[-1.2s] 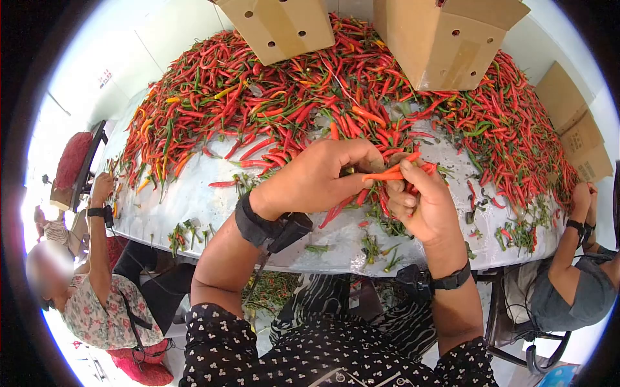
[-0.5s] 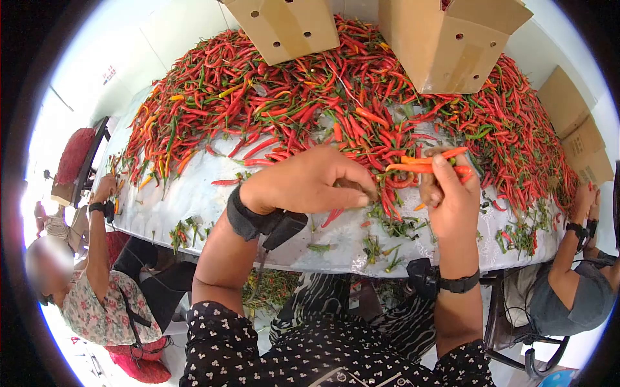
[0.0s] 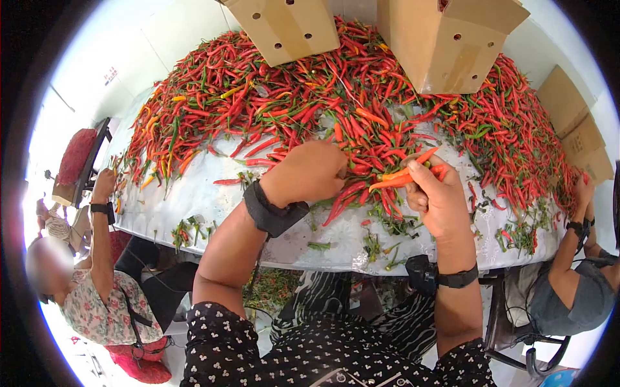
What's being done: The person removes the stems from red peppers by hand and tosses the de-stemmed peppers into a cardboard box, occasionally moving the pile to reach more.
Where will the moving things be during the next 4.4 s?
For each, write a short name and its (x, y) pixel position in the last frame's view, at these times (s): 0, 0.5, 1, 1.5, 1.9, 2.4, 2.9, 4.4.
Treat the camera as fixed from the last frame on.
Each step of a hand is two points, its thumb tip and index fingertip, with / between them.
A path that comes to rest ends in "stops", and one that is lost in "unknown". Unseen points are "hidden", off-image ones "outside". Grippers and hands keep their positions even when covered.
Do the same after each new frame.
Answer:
bunch of orange chili peppers: (403, 175) (378, 189) (376, 202) (376, 199) (377, 159) hidden hidden hidden
handful of red chili peppers: (438, 172) (408, 185) (402, 192) (402, 191) (438, 169) (440, 173) (442, 175) (429, 166)
left hand: (337, 182)/(333, 172) (370, 169)/(369, 171) (380, 173)/(379, 175) (380, 176)/(368, 169) (333, 114)/(324, 121) (334, 117)/(326, 125) (349, 143)/(344, 137) (392, 173)/(391, 171)
right hand: (414, 162)/(408, 166) (379, 183)/(377, 184) (371, 198)/(370, 199) (372, 195)/(371, 196) (386, 152)/(389, 142) unknown

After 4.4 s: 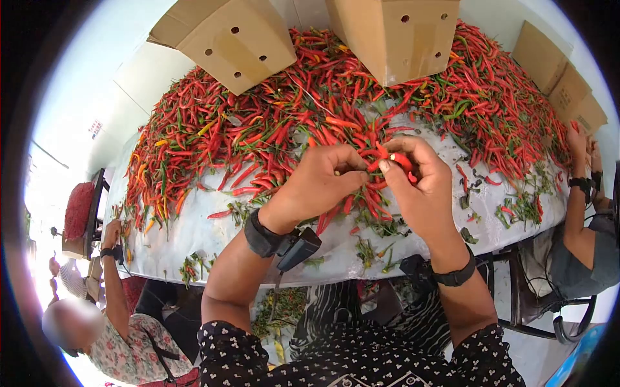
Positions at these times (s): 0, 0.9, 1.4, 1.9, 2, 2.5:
handful of red chili peppers: (398, 163) (435, 155) (407, 179) (422, 153) (432, 140) (418, 150)
curved red-orange chili pepper: hidden (384, 184) (381, 185) (386, 170) (390, 159) (384, 157)
left hand: (364, 178)/(363, 176) (361, 196)/(367, 182) (367, 195)/(365, 187) (361, 173)/(363, 166) (362, 170)/(365, 158) (368, 178)/(368, 163)
right hand: (388, 160)/(391, 149) (418, 147)/(415, 149) (395, 187)/(390, 175) (399, 166)/(393, 163) (411, 148)/(402, 143) (399, 149)/(392, 151)

